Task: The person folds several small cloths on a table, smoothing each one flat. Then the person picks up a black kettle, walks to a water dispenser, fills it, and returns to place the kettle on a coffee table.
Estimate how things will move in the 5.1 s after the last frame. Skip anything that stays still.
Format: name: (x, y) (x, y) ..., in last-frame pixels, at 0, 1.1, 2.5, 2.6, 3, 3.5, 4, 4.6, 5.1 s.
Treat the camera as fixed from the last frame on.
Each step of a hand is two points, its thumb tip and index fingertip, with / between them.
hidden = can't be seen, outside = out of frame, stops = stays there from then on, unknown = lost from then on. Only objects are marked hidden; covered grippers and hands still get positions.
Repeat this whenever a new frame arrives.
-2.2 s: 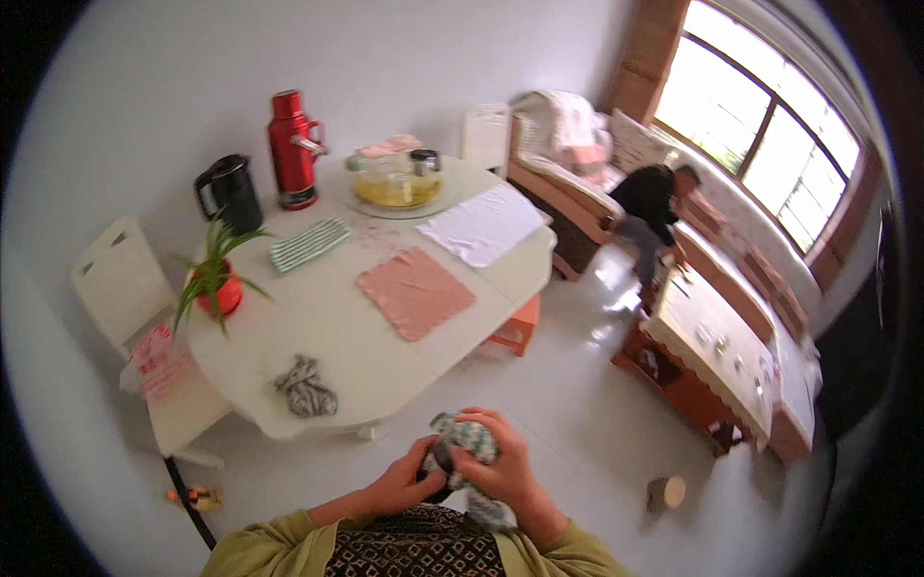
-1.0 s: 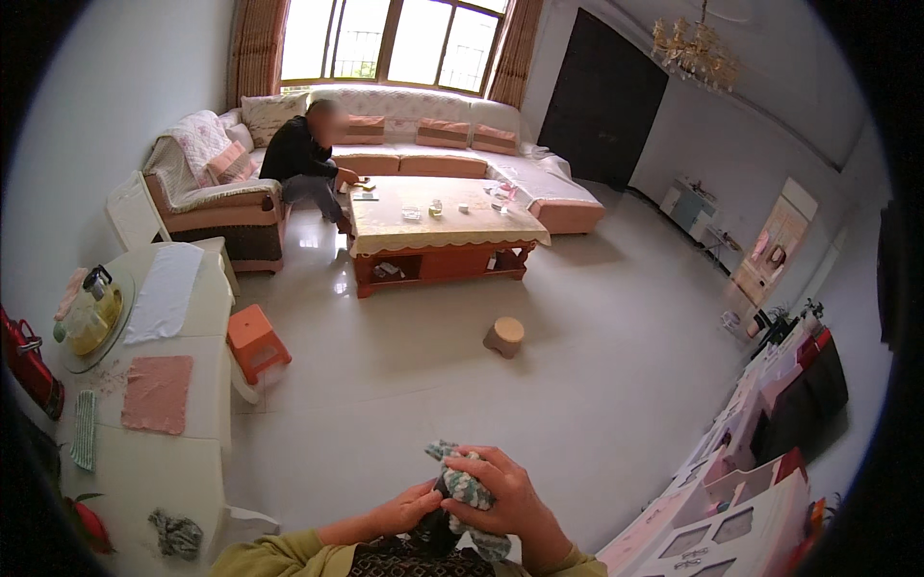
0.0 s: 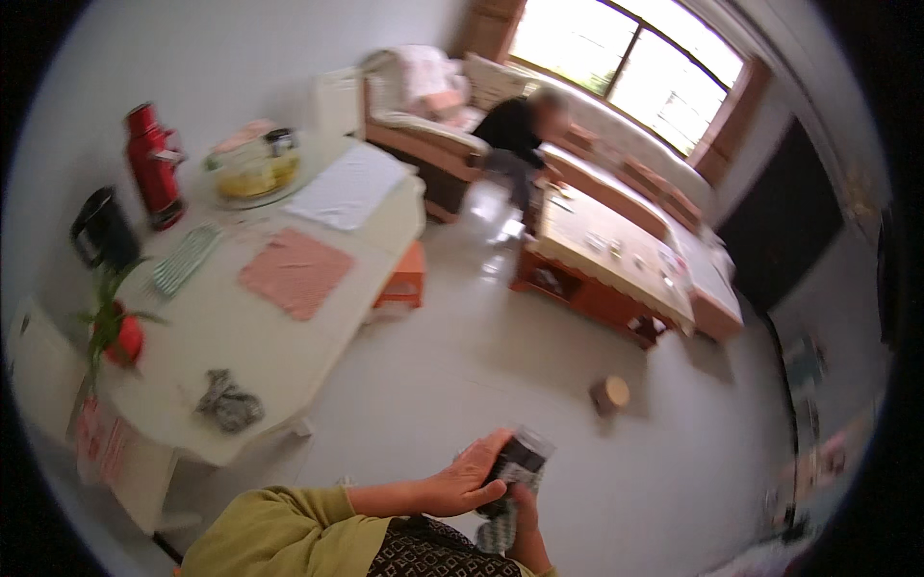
dark jar with clear lid: (514, 467) (578, 476) (723, 454) (743, 445) (768, 427) (788, 411) (787, 424) (802, 427) (808, 433)
green and white striped cloth: (498, 529) (595, 506) (762, 446) (771, 433) (779, 410) (800, 406) (791, 429) (814, 422) (818, 421)
grey knitted cloth: (230, 402) (543, 515) hidden hidden hidden hidden hidden hidden hidden
left hand: (501, 485)/(506, 434) (552, 507)/(563, 479) (719, 460)/(721, 452) (731, 455)/(731, 452) (745, 435)/(752, 438) (784, 417)/(782, 423) (790, 422)/(794, 422) (798, 430)/(798, 433) (796, 432)/(796, 439)
right hand: (521, 482)/(504, 455) (569, 495)/(600, 476) (751, 461)/(746, 459) (752, 439)/(757, 438) (764, 418)/(767, 414) (786, 413)/(793, 412) (787, 430)/(784, 430) (805, 425)/(807, 428) (812, 424)/(813, 423)

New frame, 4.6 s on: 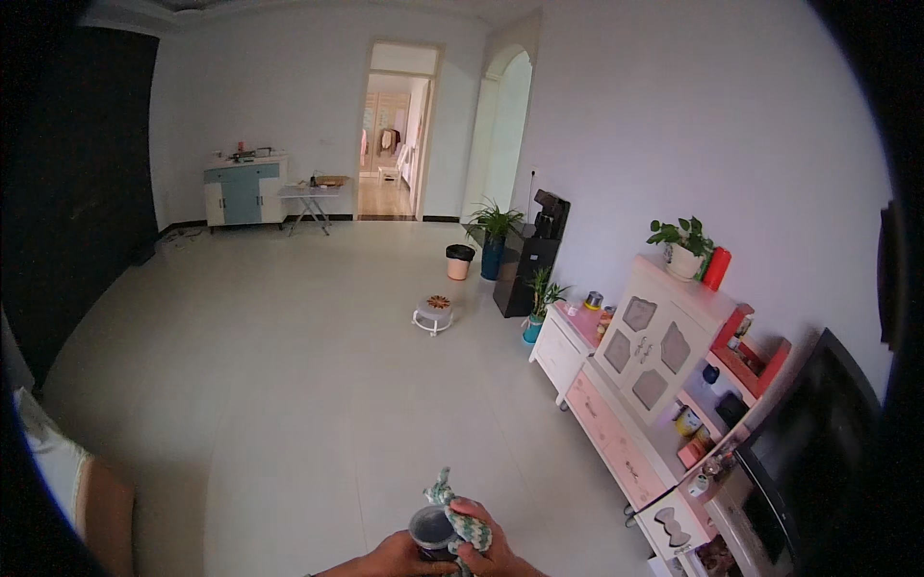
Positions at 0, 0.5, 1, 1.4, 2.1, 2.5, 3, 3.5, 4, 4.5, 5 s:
dark jar with clear lid: (432, 532) (403, 361) (394, 275) (439, 277) hidden hidden hidden hidden hidden hidden (581, 313)
green and white striped cloth: (463, 525) (379, 317) (411, 257) (445, 269) (473, 223) (489, 244) (573, 306) (585, 329) (587, 307) stops
grey knitted cloth: hidden hidden hidden hidden hidden hidden (524, 285) (535, 288) (526, 269) (500, 241) (508, 230)
left hand: (452, 566)/(451, 538) (378, 409)/(395, 393) (398, 283)/(405, 278) (438, 270)/(445, 268) (457, 262)/(469, 263) (476, 265)/(484, 274) (531, 284)/(531, 288) (542, 285)/(540, 291) (532, 266)/(532, 271) (507, 238)/(507, 242) (513, 226)/(515, 229)
right hand: (447, 548)/(451, 509) (381, 346)/(376, 333) (407, 270)/(414, 271) (458, 266)/(450, 276) (460, 235)/(469, 229) (480, 251)/(490, 249) (569, 315)/(581, 307) (579, 333)/(598, 330) (567, 285)/(571, 289) (524, 234)/(526, 240) (533, 222)/(536, 230)

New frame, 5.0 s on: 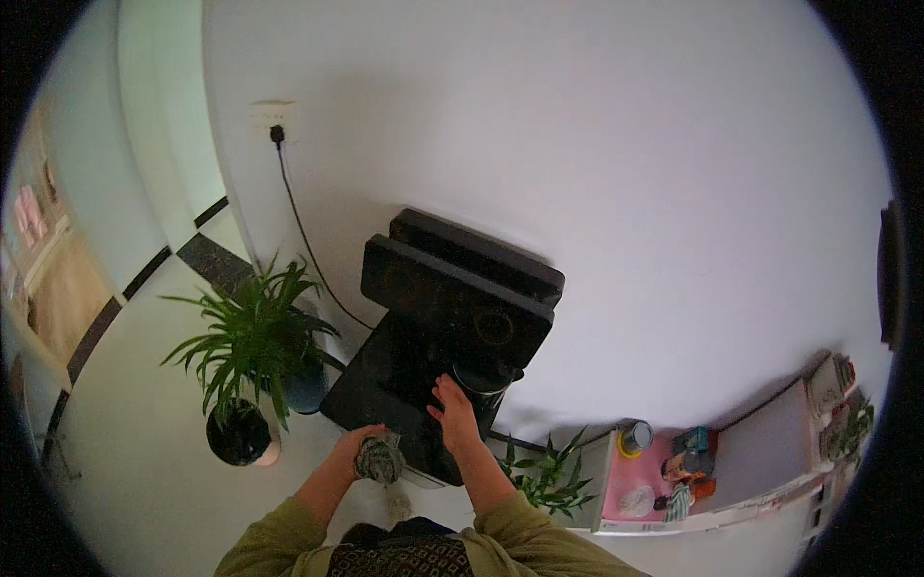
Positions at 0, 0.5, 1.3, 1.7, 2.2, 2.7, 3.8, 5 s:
grey knitted cloth: (380, 457) (405, 394) (403, 401) (403, 411) (408, 498) outside hidden hidden
black electric kettle: (481, 381) (481, 381) (489, 394) (494, 392) (516, 480) outside hidden hidden
left hand: (371, 423)/(385, 428) (420, 363)/(429, 378) (436, 385)/(443, 396) (434, 398)/(443, 407) (446, 485)/(455, 498) outside unknown
right hand: (437, 383)/(440, 375) (436, 371)/(449, 380) (442, 366)/(449, 388) (442, 383)/(443, 389) (459, 480)/(459, 484) outside unknown

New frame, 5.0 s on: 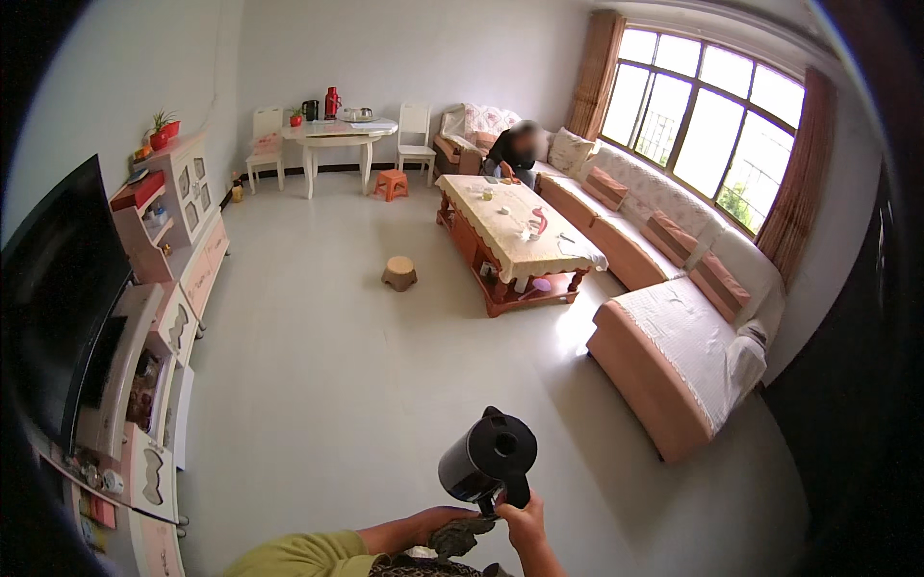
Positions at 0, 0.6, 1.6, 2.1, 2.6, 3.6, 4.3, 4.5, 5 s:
grey knitted cloth: (459, 535) (442, 324) (460, 211) (482, 204) stops
black electric kettle: (488, 456) (525, 285) (505, 203) stops
left hand: (475, 520)/(488, 521) (446, 310)/(454, 313) (460, 206)/(466, 208) (486, 198)/(487, 203) stops
right hand: (497, 509)/(501, 498) (532, 309)/(535, 305) (509, 213)/(510, 211) (506, 207)/(507, 206) unknown

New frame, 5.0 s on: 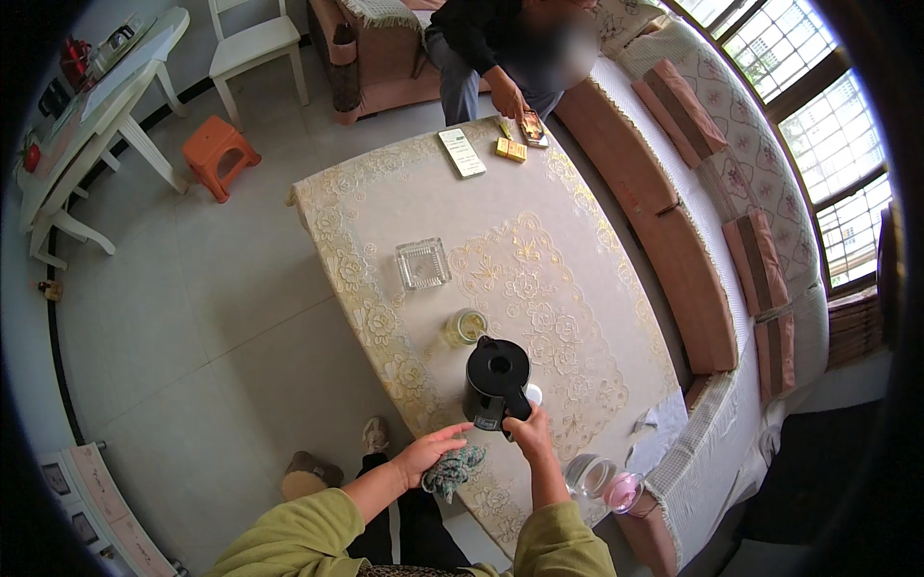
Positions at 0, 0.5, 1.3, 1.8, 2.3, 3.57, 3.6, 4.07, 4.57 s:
grey knitted cloth: (452, 470) (452, 469) (451, 469) (449, 472) (468, 491) (469, 520) (465, 518) (361, 497) (174, 456)
black electric kettle: (495, 379) (495, 377) (495, 378) (498, 375) (557, 440) (548, 465) (548, 465) (543, 512) hidden
left hand: (462, 441)/(475, 427) (462, 441)/(473, 427) (462, 443)/(475, 431) (465, 446)/(477, 434) (491, 474)/(501, 470) (485, 498)/(495, 499) (480, 496)/(491, 498) (341, 478)/(360, 473) (166, 454)/(168, 430)
right hand: (507, 421)/(511, 412) (505, 418)/(510, 410) (504, 416)/(508, 411) (496, 420)/(501, 410) (514, 475)/(520, 467) (522, 504)/(533, 491) (523, 506)/(534, 492) (391, 495)/(389, 469) (164, 452)/(165, 427)

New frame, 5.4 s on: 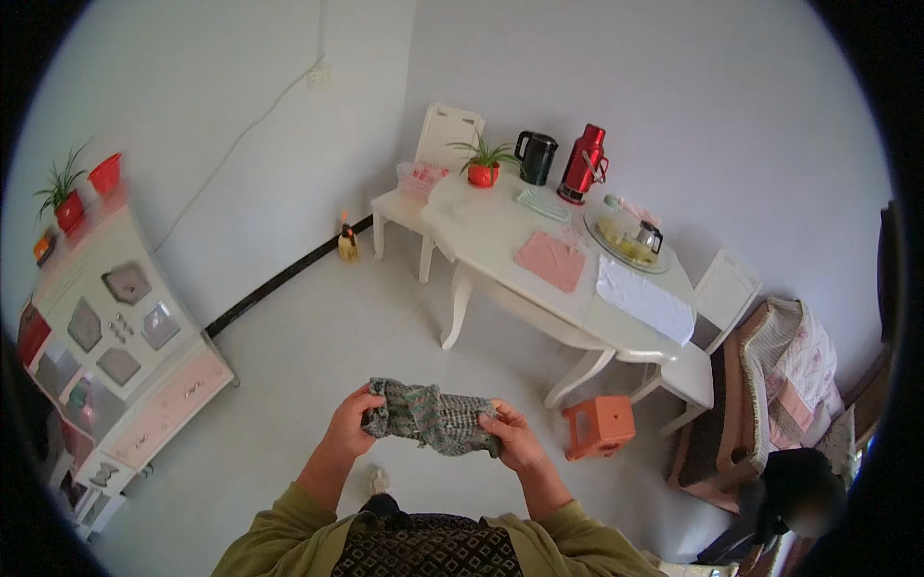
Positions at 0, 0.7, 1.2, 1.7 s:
grey knitted cloth: (432, 417) (427, 321) (435, 275) (476, 197)
left hand: (383, 405)/(392, 394) (385, 306)/(391, 317) (410, 257)/(414, 264) (449, 185)/(455, 183)
right hand: (482, 420)/(477, 413) (447, 319)/(437, 314) (467, 287)/(462, 290) (503, 204)/(502, 205)

